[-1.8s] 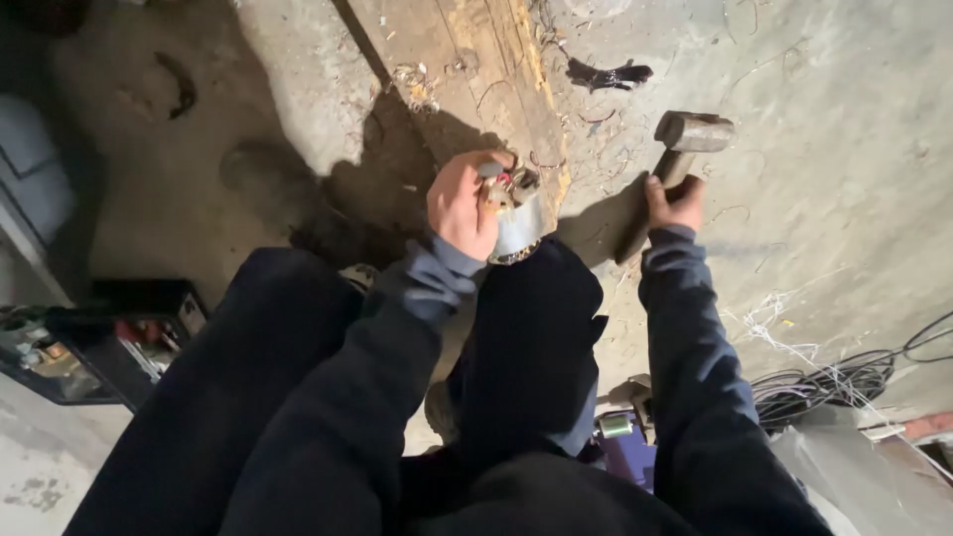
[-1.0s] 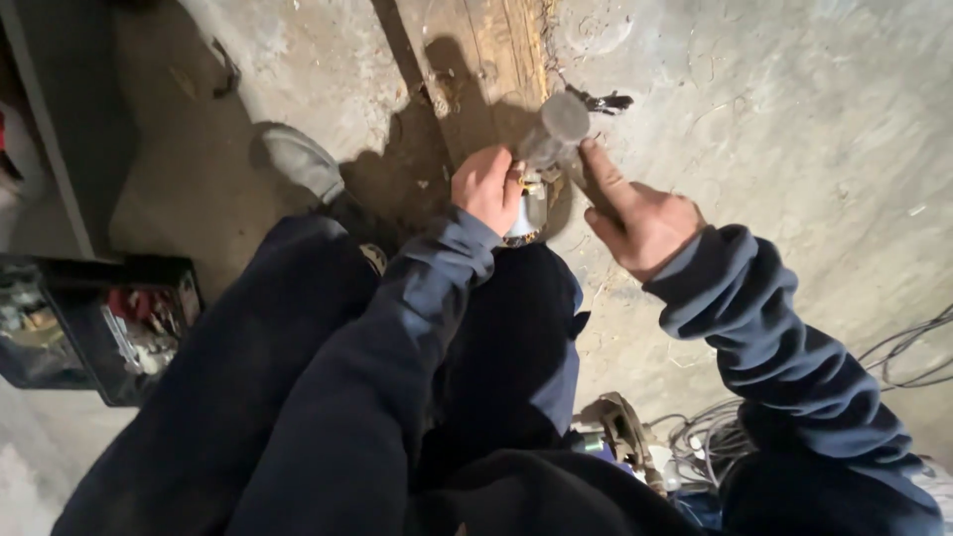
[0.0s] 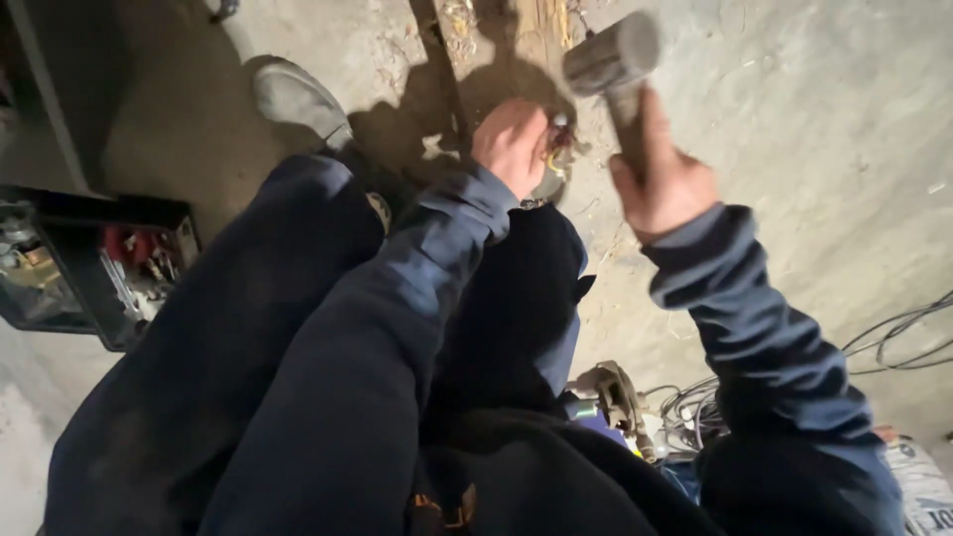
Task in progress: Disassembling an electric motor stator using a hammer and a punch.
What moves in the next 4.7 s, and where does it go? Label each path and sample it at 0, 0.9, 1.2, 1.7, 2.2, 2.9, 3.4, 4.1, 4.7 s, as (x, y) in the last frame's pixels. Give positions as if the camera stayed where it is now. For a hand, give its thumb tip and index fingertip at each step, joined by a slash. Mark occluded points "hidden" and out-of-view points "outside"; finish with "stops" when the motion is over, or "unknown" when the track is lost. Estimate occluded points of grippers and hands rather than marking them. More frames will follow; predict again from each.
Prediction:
club hammer with wooden handle: (621, 86) (672, 102) (682, 121) (611, 124) (659, 125) (673, 178) (690, 160) stops
steel punch (chisel): (557, 124) (552, 115) (553, 121) (548, 113) (531, 99) (502, 76) (502, 79) (577, 128) (566, 103)
left hand: (543, 130)/(540, 123) (536, 128)/(539, 115) (545, 131)/(552, 118) (535, 129)/(532, 127) (537, 126)/(529, 124) (494, 67)/(506, 60) (502, 82)/(515, 62) (582, 144)/(597, 111) (577, 122)/(589, 98)
right hand: (617, 156)/(657, 84) (661, 184)/(707, 127) (703, 192)/(709, 185) (601, 209)/(630, 164) (641, 197)/(690, 155) (658, 200)/(662, 193) (678, 185)/(689, 183) (679, 178)/(689, 184) (683, 177)/(693, 184)

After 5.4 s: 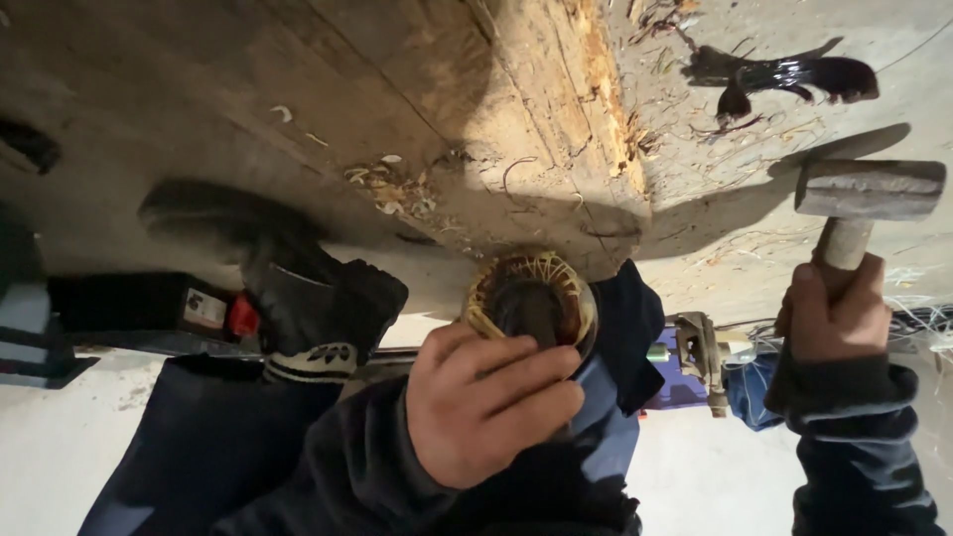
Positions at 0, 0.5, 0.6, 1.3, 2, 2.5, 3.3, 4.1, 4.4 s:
club hammer with wooden handle: (852, 226) (858, 222) (863, 225) (836, 250) outside (584, 430) outside outside outside
steel punch (chisel): (536, 342) (540, 337) (538, 349) (536, 437) (524, 383) (527, 364) (532, 335) (541, 330) (550, 328)
left hand: (557, 409)/(573, 386) (552, 390)/(568, 369) (545, 387)/(565, 373) (553, 430)/(544, 412) (526, 384)/(525, 383) (527, 337)/(518, 334) (534, 339)/(531, 336) (542, 335)/(543, 328) (553, 333)/(557, 327)
right hand: (805, 267)/(821, 271) (809, 263)/(825, 271) (810, 265)/(828, 271) (792, 293)/(816, 282) outside (593, 471)/(636, 453) (616, 476)/(653, 493) outside outside

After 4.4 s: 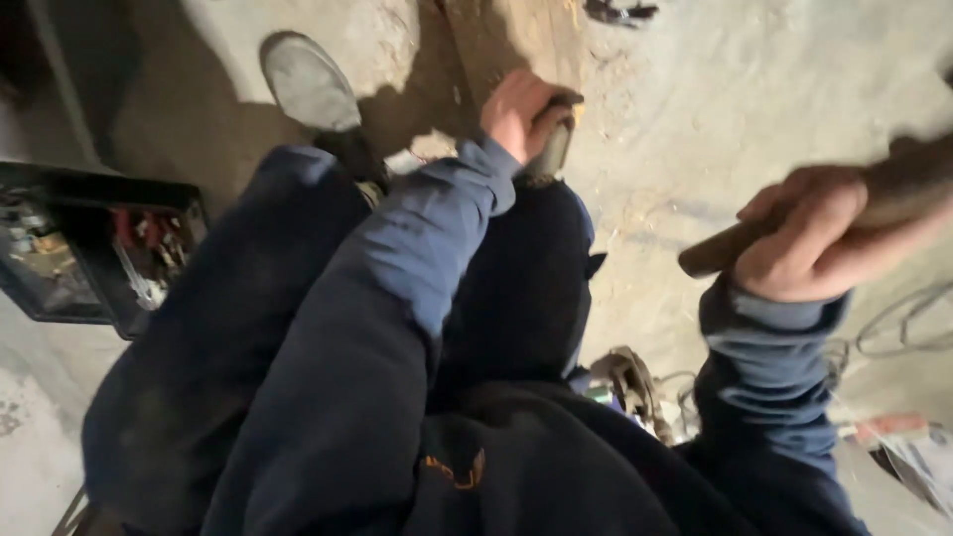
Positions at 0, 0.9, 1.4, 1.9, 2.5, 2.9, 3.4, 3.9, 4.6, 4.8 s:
club hammer with wooden handle: (886, 186) (684, 149) (690, 156) (693, 150) (690, 146) (683, 122) (644, 122) (637, 131) (816, 234) (616, 107)
steel punch (chisel): (564, 100) (588, 83) (551, 31) (559, 78) (602, 103) (586, 104) (580, 123) (572, 123) (559, 104) (555, 97)
left hand: (565, 108)/(570, 93) (594, 95)/(601, 68) (556, 50)/(561, 17) (559, 94)/(574, 57) (618, 108)/(609, 92) (594, 109)/(589, 97) (600, 122)/(590, 101) (588, 123)/(590, 96) (580, 107)/(572, 98) (570, 100)/(563, 81)
right hand: (813, 172)/(918, 138) (668, 169)/(665, 172) (669, 173)/(675, 186) (673, 167)/(675, 181) (673, 166)/(675, 173) (661, 176)/(697, 139) (635, 188)/(661, 151) (632, 189)/(659, 157) (882, 162)/(908, 130) (623, 170)/(650, 137)

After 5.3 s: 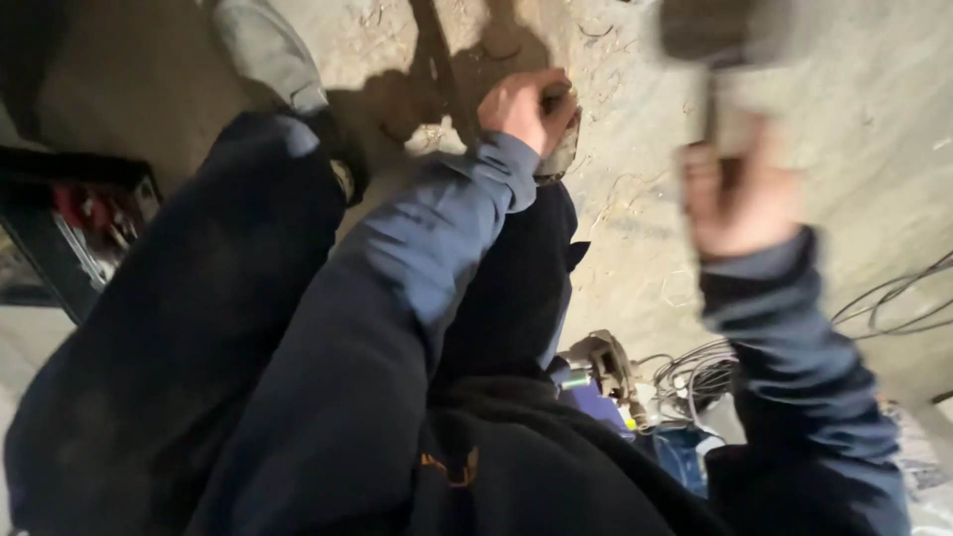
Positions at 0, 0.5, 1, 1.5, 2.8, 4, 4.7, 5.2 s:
club hammer with wooden handle: (725, 67) (879, 116) (837, 110) (671, 156) (665, 163) (615, 132) (675, 72) (764, 107)
steel punch (chisel): (551, 98) (557, 97) (563, 97) (533, 55) (582, 114) (557, 125) (541, 122) (543, 130)
left hand: (569, 97)/(565, 82) (574, 97)/(566, 75) (577, 100)/(572, 90) (552, 47)/(555, 60) (592, 118)/(603, 89) (564, 120)/(560, 95) (558, 124)/(550, 117) (556, 135)/(549, 125)
right hand: (698, 152)/(758, 100) (816, 162)/(905, 121) (760, 156)/(794, 121) (650, 176)/(644, 180) (645, 179)/(637, 187) (618, 175)/(639, 141) (661, 142)/(698, 99) (662, 170)/(691, 130)

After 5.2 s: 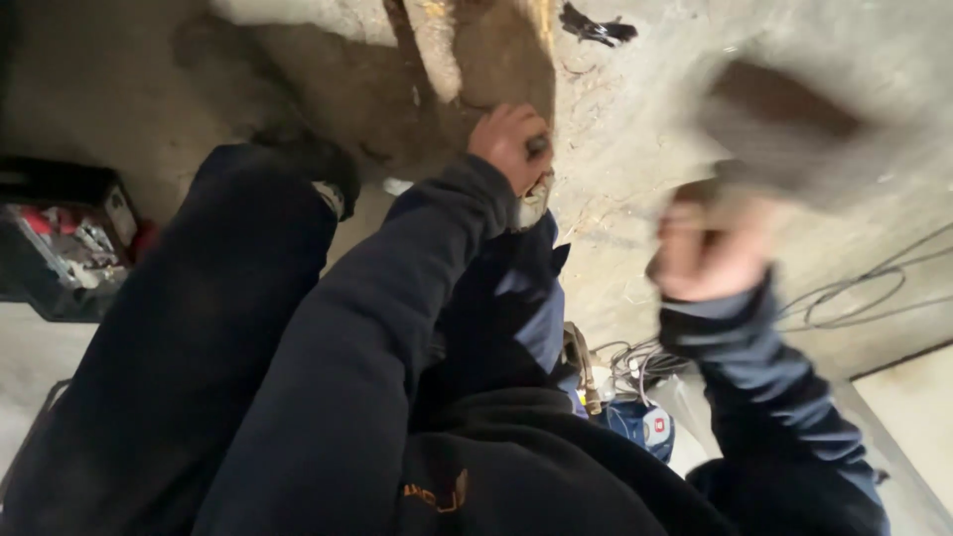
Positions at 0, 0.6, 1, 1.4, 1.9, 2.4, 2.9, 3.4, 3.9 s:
club hammer with wooden handle: (767, 152) (717, 129) (663, 152) (642, 164) (641, 163) (640, 165) (642, 160) (643, 158) (631, 143)
steel punch (chisel): (536, 144) (535, 148) (522, 161) (469, 46) (486, 79) (520, 137) (518, 130) (522, 123) (538, 162)
left hand: (549, 150)/(543, 140) (549, 153)/(549, 132) (541, 153)/(534, 152) (525, 51)/(505, 67) (524, 58)/(516, 77) (544, 144)/(543, 134) (539, 138)/(535, 127) (542, 133)/(539, 121) (542, 169)/(556, 141)
right hand: (664, 204)/(695, 168) (679, 194)/(742, 149) (631, 199)/(649, 187) (632, 183)/(628, 190) (625, 192)/(638, 188) (622, 192)/(634, 192) (623, 186)/(637, 185) (624, 182)/(635, 186) (620, 182)/(633, 171)

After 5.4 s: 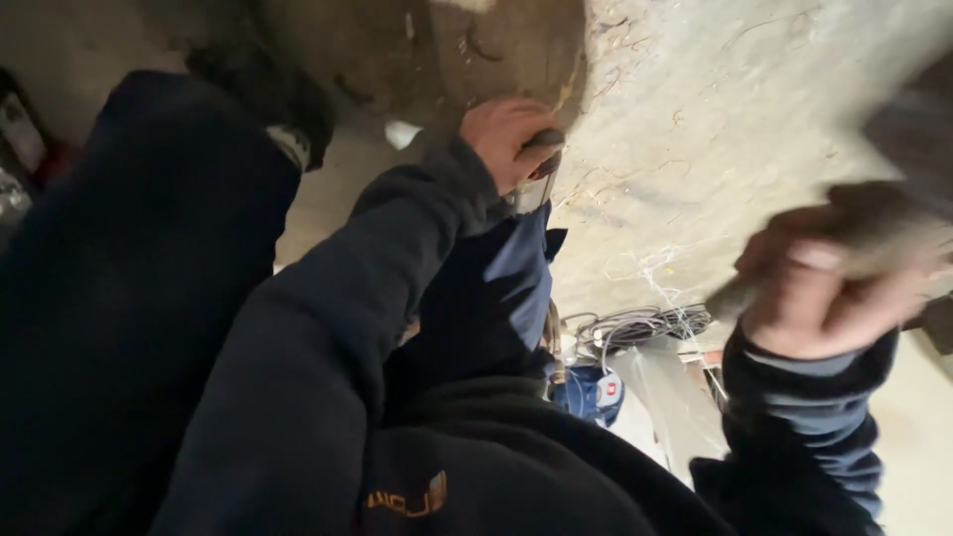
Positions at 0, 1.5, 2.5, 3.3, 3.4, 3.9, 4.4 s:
club hammer with wooden handle: (886, 208) (660, 137) (660, 133) (664, 135) (663, 136) (673, 127) (677, 125)
steel punch (chisel): (543, 141) (503, 31) (475, 89) (555, 21) outside (601, 74) (577, 94)
left hand: (551, 150)/(555, 125) (531, 44)/(521, 30) (499, 101)/(495, 91) (564, 46)/(544, 25) (609, 8)/outside (616, 94)/(631, 74) (586, 105)/(604, 84)
right hand: (760, 228)/(782, 188) (641, 166)/(656, 164) (639, 162)/(654, 162) (643, 165)/(656, 165) (642, 165)/(656, 165) (648, 156)/(659, 160) (651, 152)/(660, 159)

